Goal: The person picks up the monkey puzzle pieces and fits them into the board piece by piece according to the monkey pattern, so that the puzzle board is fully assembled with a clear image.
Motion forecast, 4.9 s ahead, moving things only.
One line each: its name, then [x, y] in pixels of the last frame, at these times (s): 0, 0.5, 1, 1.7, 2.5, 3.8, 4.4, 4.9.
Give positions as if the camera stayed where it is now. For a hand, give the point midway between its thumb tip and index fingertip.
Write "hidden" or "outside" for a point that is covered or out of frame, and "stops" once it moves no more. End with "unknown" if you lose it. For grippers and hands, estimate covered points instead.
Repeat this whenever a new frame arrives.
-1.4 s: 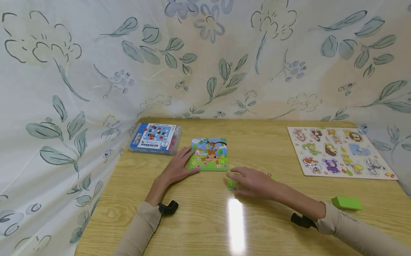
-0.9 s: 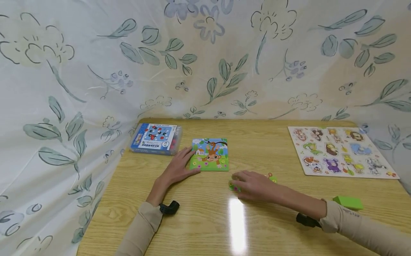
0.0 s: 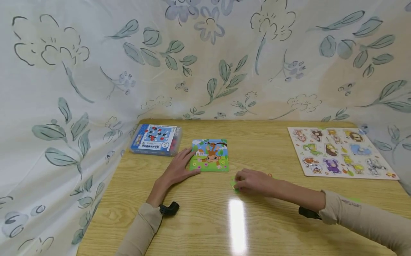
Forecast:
green flowered corner puzzle piece: [236, 186] [236, 185] [235, 184] [233, 187] [207, 165] [195, 160] stops
right hand: [240, 190] [241, 191] [240, 190] [238, 189] [213, 168] [201, 165] stops

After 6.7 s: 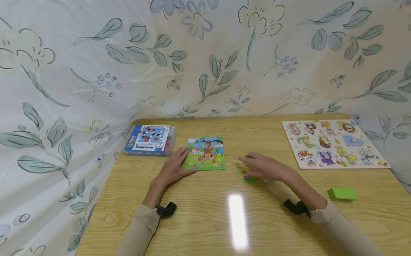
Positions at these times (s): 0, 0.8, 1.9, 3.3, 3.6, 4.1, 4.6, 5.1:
green and brown edge puzzle piece: [248, 176] [247, 173] [247, 170] [244, 166] [227, 162] [206, 154] [204, 158] [203, 160]
right hand: [243, 168] [250, 174] [250, 172] [250, 170] [234, 165] [207, 152] [205, 158] [206, 161]

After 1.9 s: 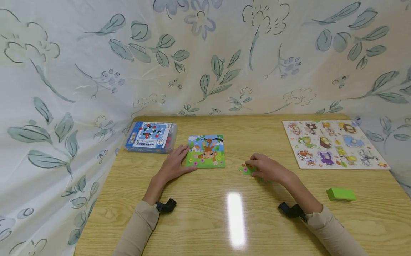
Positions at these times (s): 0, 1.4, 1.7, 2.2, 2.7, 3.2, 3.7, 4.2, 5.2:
green and brown edge puzzle piece: [247, 169] [244, 165] [228, 160] [207, 152] [204, 157] [204, 158] [203, 161] [208, 160] [208, 160]
right hand: [250, 171] [250, 169] [234, 163] [207, 151] [205, 156] [206, 159] [204, 161] [253, 169] [271, 178]

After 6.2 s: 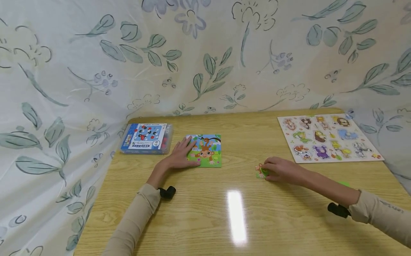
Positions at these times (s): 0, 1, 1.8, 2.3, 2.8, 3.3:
green and orange corner puzzle piece: [263, 171] [216, 158] stops
right hand: [266, 175] [218, 159] [216, 159] stops

